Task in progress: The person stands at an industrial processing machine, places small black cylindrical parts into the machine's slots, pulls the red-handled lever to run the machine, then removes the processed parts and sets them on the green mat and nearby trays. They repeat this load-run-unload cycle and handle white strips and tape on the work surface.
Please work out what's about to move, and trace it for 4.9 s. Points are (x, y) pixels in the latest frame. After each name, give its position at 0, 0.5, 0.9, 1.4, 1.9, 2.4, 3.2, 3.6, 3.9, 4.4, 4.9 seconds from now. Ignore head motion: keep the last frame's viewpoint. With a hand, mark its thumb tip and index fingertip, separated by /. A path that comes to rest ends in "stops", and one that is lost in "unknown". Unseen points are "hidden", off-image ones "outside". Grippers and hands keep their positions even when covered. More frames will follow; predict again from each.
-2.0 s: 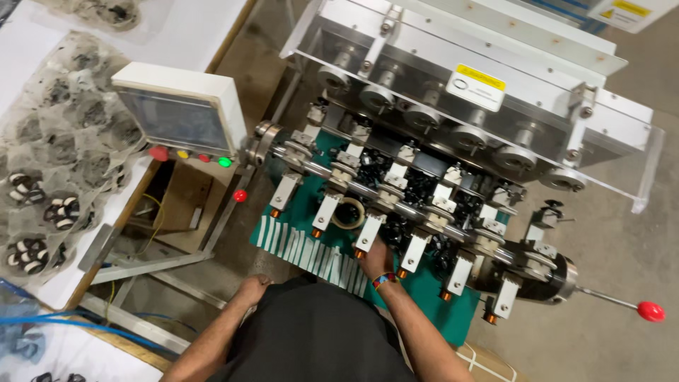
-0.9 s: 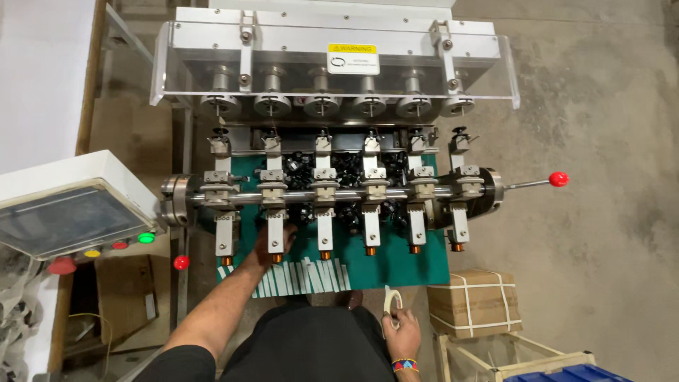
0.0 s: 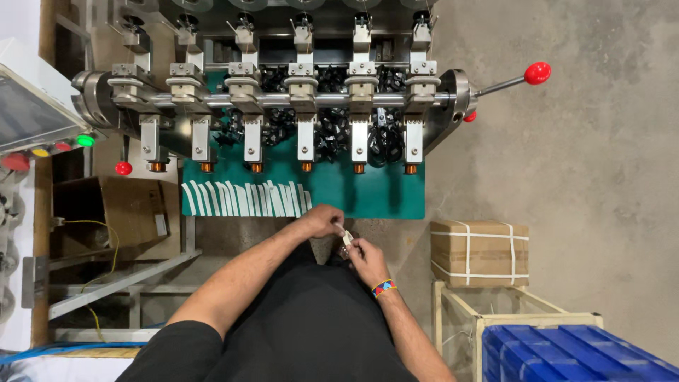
roll of masking tape: (349, 243) (358, 240) (349, 245) (351, 241) (335, 244) (339, 248) (333, 247) (328, 251) (327, 249) (326, 248) (324, 242)
white tape strip: hidden hidden hidden hidden hidden hidden hidden (323, 227) (324, 206) stops
left hand: (350, 233)/(345, 223) (355, 194)/(353, 187) (348, 232)/(341, 212) (352, 189)/(347, 186) (339, 231)/(333, 224) (342, 200)/(340, 178) (328, 200)/(326, 180) (327, 215)/(323, 214) (332, 186)/(329, 177) (323, 207)/(319, 205) (323, 184)/(324, 175)
right hand: (348, 243)/(347, 248) (357, 219)/(351, 236) (336, 239)/(340, 237) (351, 217)/(341, 234) (326, 236)/(325, 239) (327, 218)/(327, 235) (323, 225)/(326, 238) (323, 233)/(316, 241) (320, 222)/(317, 241) (322, 229)/(315, 239) (321, 219)/(317, 234)

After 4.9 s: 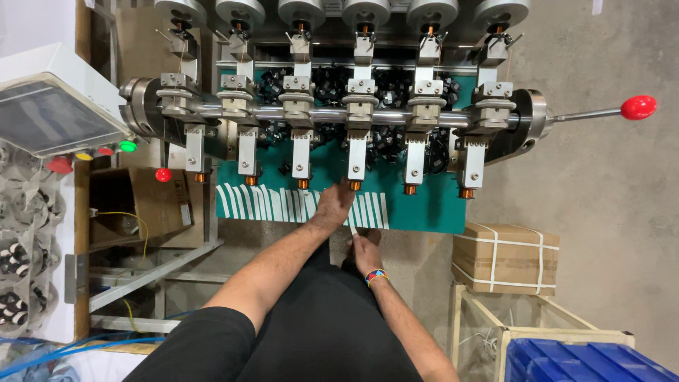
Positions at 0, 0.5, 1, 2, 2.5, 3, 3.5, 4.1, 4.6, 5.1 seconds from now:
roll of masking tape: (355, 249) (396, 264) (282, 158) stops
black-handled scissors: hidden hidden hidden (433, 139) (474, 232) (549, 103) (542, 107) (472, 116) (475, 126) (403, 111)
left hand: (355, 188)/(356, 178) (281, 250)/(277, 242) (280, 293)/(285, 293) (273, 252)/(274, 250) (342, 218)/(346, 221) (484, 80)/(467, 85) (472, 85)/(461, 90) (423, 81)/(403, 87) (402, 83)/(387, 87) (377, 76)/(366, 83)
right hand: (350, 223)/(344, 236) (375, 264)/(382, 261) (315, 192)/(306, 161) (420, 159)/(442, 148) (476, 254)/(480, 219) (548, 131)/(550, 92) (545, 122)/(546, 96) (474, 137)/(482, 90) (479, 141)/(485, 103) (411, 131)/(416, 92)

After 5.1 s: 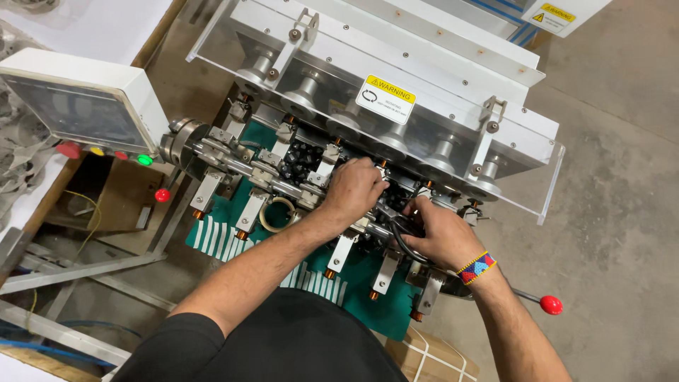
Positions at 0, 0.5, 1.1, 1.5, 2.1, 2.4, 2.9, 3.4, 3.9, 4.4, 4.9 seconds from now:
black-handled scissors: (397, 224) (390, 224) (361, 219) (313, 190) (308, 193) (281, 171) (282, 175) (285, 252) hidden hidden hidden
left hand: (386, 186)/(376, 188) (352, 177)/(337, 173) (331, 169)/(322, 169) (308, 155)/(293, 153) (288, 134)/(277, 135) (264, 127)/(251, 129) (267, 135)/(259, 135) (254, 127)/(247, 124) (240, 139)/(237, 135) (395, 303)/(402, 286) (396, 315)/(402, 307)
right hand: (398, 242)/(411, 213) (383, 249)/(408, 215) (363, 234)/(376, 209) (310, 211)/(337, 177) (296, 209)/(326, 177) (269, 191)/(302, 162) (274, 193)/(303, 170) (290, 265)/(300, 249) (394, 261)/(410, 261) (345, 288)/(350, 277) (391, 326)/(394, 319)

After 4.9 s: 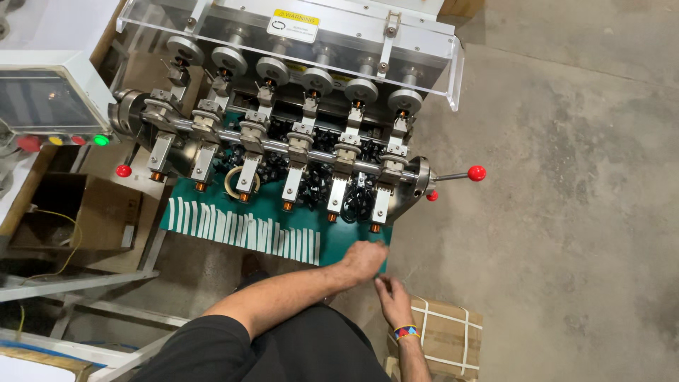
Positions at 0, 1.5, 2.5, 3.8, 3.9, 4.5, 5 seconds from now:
black bobbin with copper coil: (376, 228) (247, 242) (268, 245) (270, 228) (270, 237) (281, 246) (309, 258)
white tape strip: (317, 248) (317, 248) (317, 248) (292, 240) (292, 247) (293, 250) (319, 260)
left hand: (376, 263)/(380, 255) (268, 255)/(280, 239) (279, 257)/(275, 244) (282, 236)/(291, 227) (278, 242)/(290, 237) (288, 255)/(300, 233) (313, 267)/(320, 229)
right hand: (377, 279)/(379, 275) (284, 259)/(286, 261) (325, 247)/(331, 235) (297, 255)/(299, 257) (294, 250)/(296, 250) (308, 248)/(312, 241) (325, 254)/(327, 252)

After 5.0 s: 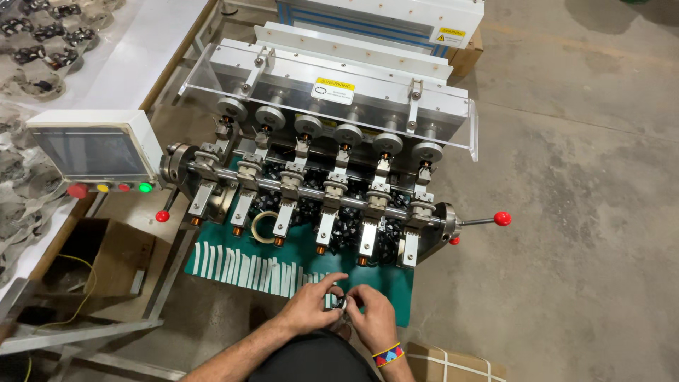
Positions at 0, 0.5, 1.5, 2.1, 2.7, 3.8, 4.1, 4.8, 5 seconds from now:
black bobbin with copper coil: (337, 302) (369, 311) hidden (368, 292) stops
black bobbin with copper coil: (363, 261) (363, 261) (361, 261) (294, 284) (313, 282) (293, 284) (304, 280) (298, 267) (309, 272)
white tape strip: (327, 282) (327, 282) (327, 282) (327, 282) (327, 282) (327, 282) (310, 310) (317, 282) (322, 282)
left hand: (338, 312)/(344, 273) (351, 305)/(346, 285) (337, 310)/(342, 305) (309, 300)/(322, 284) (319, 297)/(326, 282) (306, 301)/(303, 279) (313, 296)/(321, 266) (315, 278)/(319, 266) (315, 281)/(323, 275)
right hand: (349, 298)/(351, 296) (365, 309)/(364, 302) (370, 259)/(358, 266) (335, 289)/(320, 314) (343, 278)/(338, 286) (326, 292)/(328, 290) (319, 294)/(321, 278) (328, 302)/(327, 305) (334, 294)/(335, 293)

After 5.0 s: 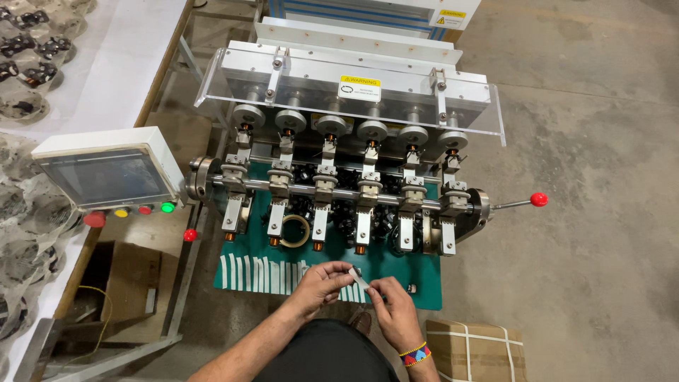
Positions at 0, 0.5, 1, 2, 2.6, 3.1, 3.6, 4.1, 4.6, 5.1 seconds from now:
black bobbin with copper coil: (350, 273) (369, 291) (387, 301) (401, 282) stops
black bobbin with copper coil: (360, 249) (360, 249) (360, 249) (360, 249) (357, 250) (330, 287) (368, 270) (397, 265) (359, 272) (324, 290)
white tape strip: (360, 280) (370, 293) (384, 303) hidden hidden hidden hidden hidden hidden hidden
left hand: (348, 279)/(353, 272) (353, 289)/(361, 286) (380, 311)/(384, 267) (354, 228)/(349, 219) (341, 290)/(349, 287) (339, 301)/(350, 284) (364, 280)/(362, 262) (374, 271)/(371, 258) (350, 281)/(341, 267) (338, 300)/(332, 279)
right hand: (371, 290)/(372, 288) (375, 287)/(374, 281) (383, 294)/(381, 292) (395, 286)/(401, 274) (374, 256)/(363, 256) (356, 279)/(353, 302) (372, 290)/(371, 297) (383, 288)/(379, 302) (358, 290)/(354, 283) (353, 286)/(355, 283)

